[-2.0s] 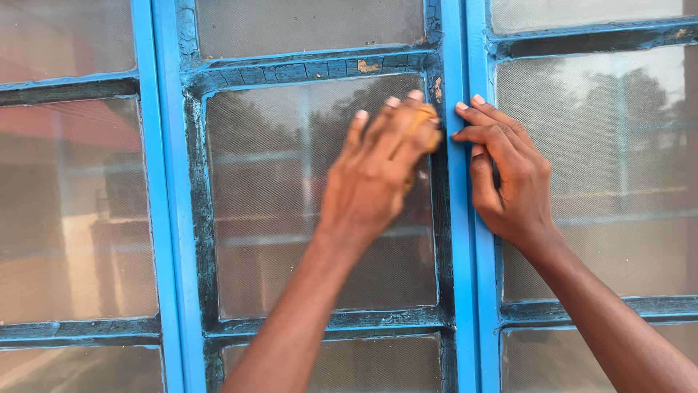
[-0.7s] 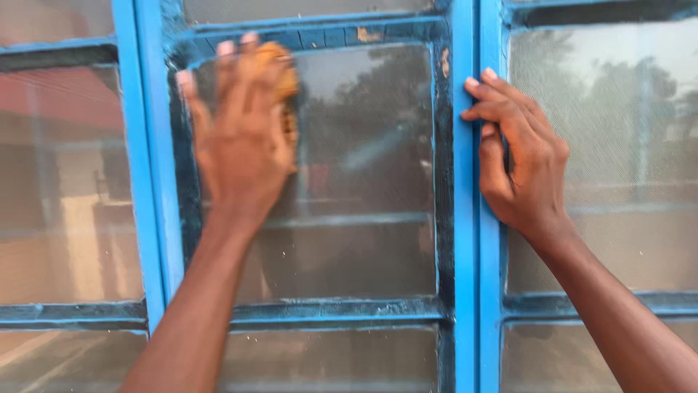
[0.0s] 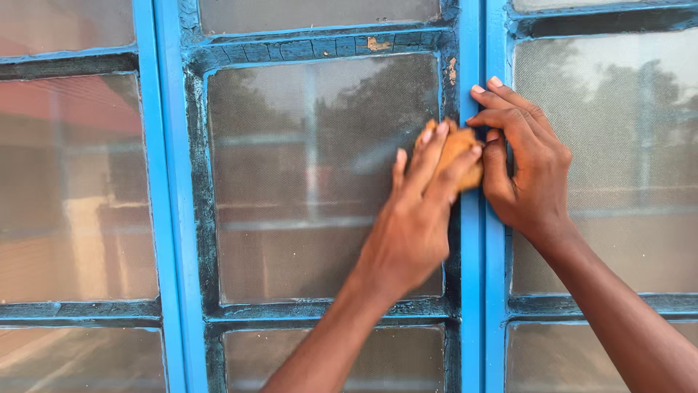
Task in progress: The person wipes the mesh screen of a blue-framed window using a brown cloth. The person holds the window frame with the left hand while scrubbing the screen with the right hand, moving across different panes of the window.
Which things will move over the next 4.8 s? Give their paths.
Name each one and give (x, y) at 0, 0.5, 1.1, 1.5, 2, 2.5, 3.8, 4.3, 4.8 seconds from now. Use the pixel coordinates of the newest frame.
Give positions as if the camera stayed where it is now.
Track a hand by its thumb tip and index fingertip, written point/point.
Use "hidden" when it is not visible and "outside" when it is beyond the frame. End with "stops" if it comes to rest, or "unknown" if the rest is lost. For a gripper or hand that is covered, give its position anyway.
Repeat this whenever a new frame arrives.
orange-brown cloth: (456, 156) (345, 229) (254, 229) (257, 215) (276, 220) (203, 231) (211, 239) (210, 227) (252, 216)
left hand: (442, 195)/(472, 145) (341, 251)/(335, 207) (267, 242)/(213, 196) (251, 249)/(239, 204) (228, 260)/(180, 210) (191, 248)/(142, 207) (198, 258)/(154, 215) (201, 259)/(158, 218) (206, 257)/(165, 216)
right hand: (499, 132)/(476, 124) (501, 133)/(481, 133) (453, 166)/(447, 147) (266, 286)/(222, 237) (280, 238)/(251, 198) (200, 264)/(194, 233) (219, 266)/(212, 234) (224, 247)/(200, 228) (261, 248)/(240, 223)

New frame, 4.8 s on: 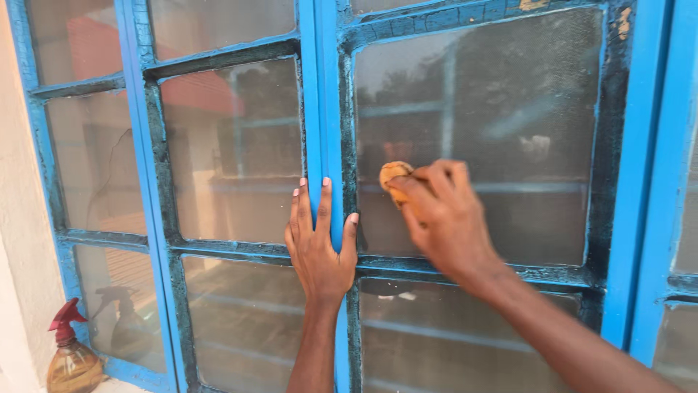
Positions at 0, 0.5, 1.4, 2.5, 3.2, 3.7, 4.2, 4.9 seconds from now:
orange-brown cloth: (399, 181) (463, 176) (422, 250) (517, 139) (442, 144) (430, 148) (449, 264) (480, 230)
left hand: (354, 216)/(326, 179) (355, 221)/(326, 185) (354, 223)/(327, 188) (427, 196)/(393, 152) (410, 190)/(370, 152) (397, 193)/(369, 154) (390, 193)/(374, 156) (400, 197)/(380, 157)
right hand: (404, 211)/(390, 187) (467, 202)/(457, 177) (443, 273)/(424, 252) (526, 173)/(517, 143) (452, 173)/(442, 143) (431, 159)/(439, 106) (464, 286)/(438, 250) (505, 250)/(486, 230)

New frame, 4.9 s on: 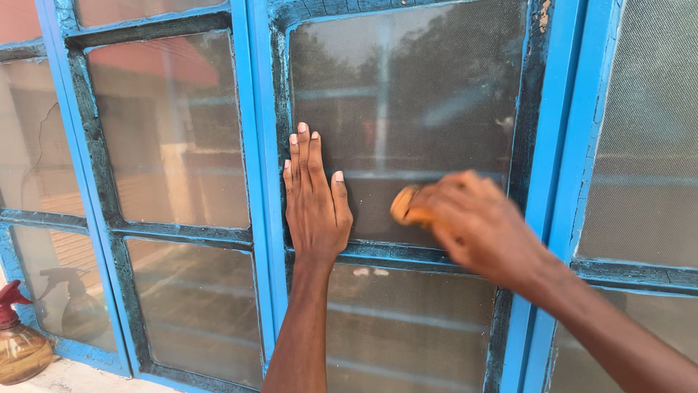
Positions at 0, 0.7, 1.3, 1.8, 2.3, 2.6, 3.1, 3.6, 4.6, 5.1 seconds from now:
orange-brown cloth: (411, 206) (443, 154) (456, 177) (450, 189) (636, 126) (634, 165) (651, 168) (591, 113) (555, 253) (583, 104)
left hand: (335, 174)/(314, 134) (350, 173)/(317, 135) (350, 173)/(319, 134) (350, 173)/(318, 134) (350, 176)/(319, 135) (344, 173)/(320, 135) (528, 187)/(527, 130) (516, 187)/(531, 130) (514, 196)/(527, 142) (507, 195)/(519, 144)
right hand: (434, 225)/(416, 206) (459, 182)/(448, 158) (473, 203)/(456, 185) (478, 212)/(453, 192) (621, 150)/(627, 123) (639, 185)/(649, 153) (649, 186)/(664, 155) (593, 145)/(602, 103) (560, 277)/(566, 237) (578, 129)/(582, 86)

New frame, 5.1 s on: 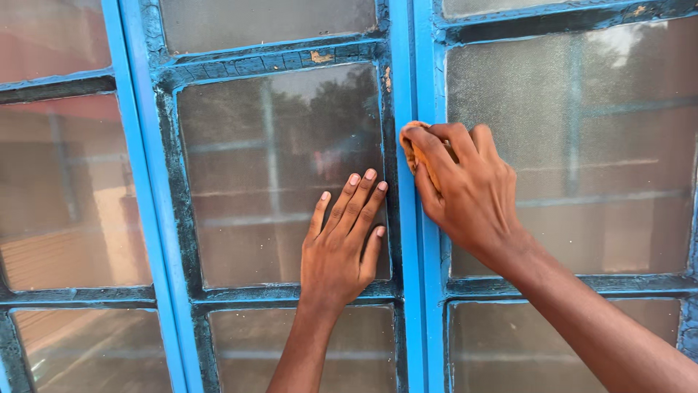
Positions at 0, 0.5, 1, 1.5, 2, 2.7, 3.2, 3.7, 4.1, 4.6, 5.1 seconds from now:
orange-brown cloth: (418, 151) (395, 226) (395, 190) (395, 152) (381, 254) (395, 202) (391, 155) (414, 148) (401, 232) (408, 148) (416, 156)
right hand: (420, 169)/(413, 137) (401, 241)/(393, 222) (387, 227)/(375, 194) (406, 166)/(392, 142) (399, 268)/(383, 253) (407, 250)/(390, 199) (398, 196)/(387, 150) (419, 193)/(414, 143) (402, 255)/(394, 225) (394, 169)/(390, 156) (402, 174)/(404, 149)

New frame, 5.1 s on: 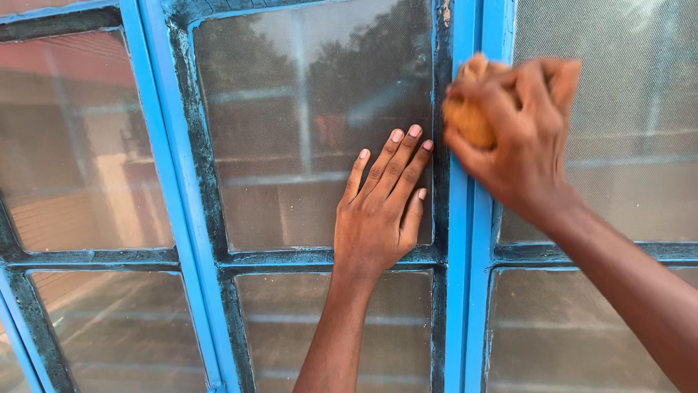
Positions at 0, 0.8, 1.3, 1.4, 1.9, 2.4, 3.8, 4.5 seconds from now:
orange-brown cloth: (473, 107) (479, 109) (453, 247) (453, 277) (483, 221) (476, 334) (466, 334) (462, 327)
left hand: (420, 189)/(429, 143) (422, 190)/(432, 145) (424, 192)/(432, 145) (424, 192)/(432, 145) (423, 195)/(431, 147) (432, 283)/(418, 239) (412, 304)/(406, 268) (412, 305)/(404, 270)
right hand: (453, 129)/(461, 98) (463, 113)/(458, 96) (430, 282)/(424, 267) (433, 309)/(426, 299) (460, 229)/(472, 212) (463, 350)/(473, 316) (447, 338)/(465, 318) (443, 328)/(461, 311)

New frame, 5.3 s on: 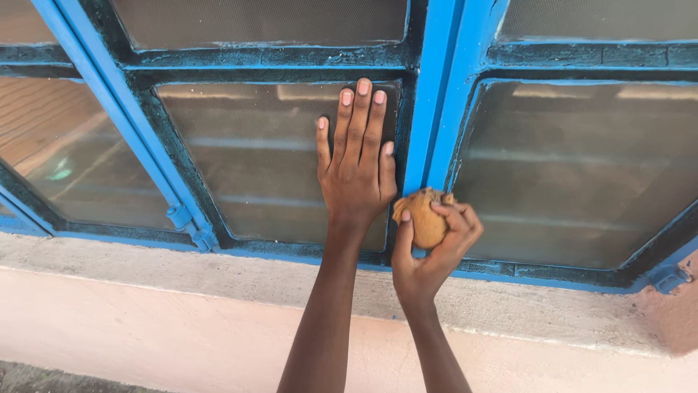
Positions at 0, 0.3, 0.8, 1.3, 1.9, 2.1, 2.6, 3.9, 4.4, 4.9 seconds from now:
orange-brown cloth: (424, 218) (438, 192) (427, 233) (491, 191) (452, 246) (436, 163) (412, 250) (342, 183) (329, 180) (322, 179)
left hand: (384, 142)/(378, 98) (384, 139)/(378, 94) (388, 138)/(382, 95) (388, 140)/(382, 95) (372, 164)/(379, 121) (348, 133)/(364, 105) (342, 162)/(348, 167) (311, 160)/(313, 166) (286, 156)/(286, 160) (272, 156)/(267, 164)
right hand: (408, 211)/(434, 201) (416, 181)/(447, 168) (408, 233)/(428, 219) (471, 191)/(498, 179) (439, 243)/(459, 223) (416, 180)/(433, 144) (394, 271)/(378, 258) (350, 193)/(332, 174) (338, 197)/(323, 161) (330, 197)/(311, 168)

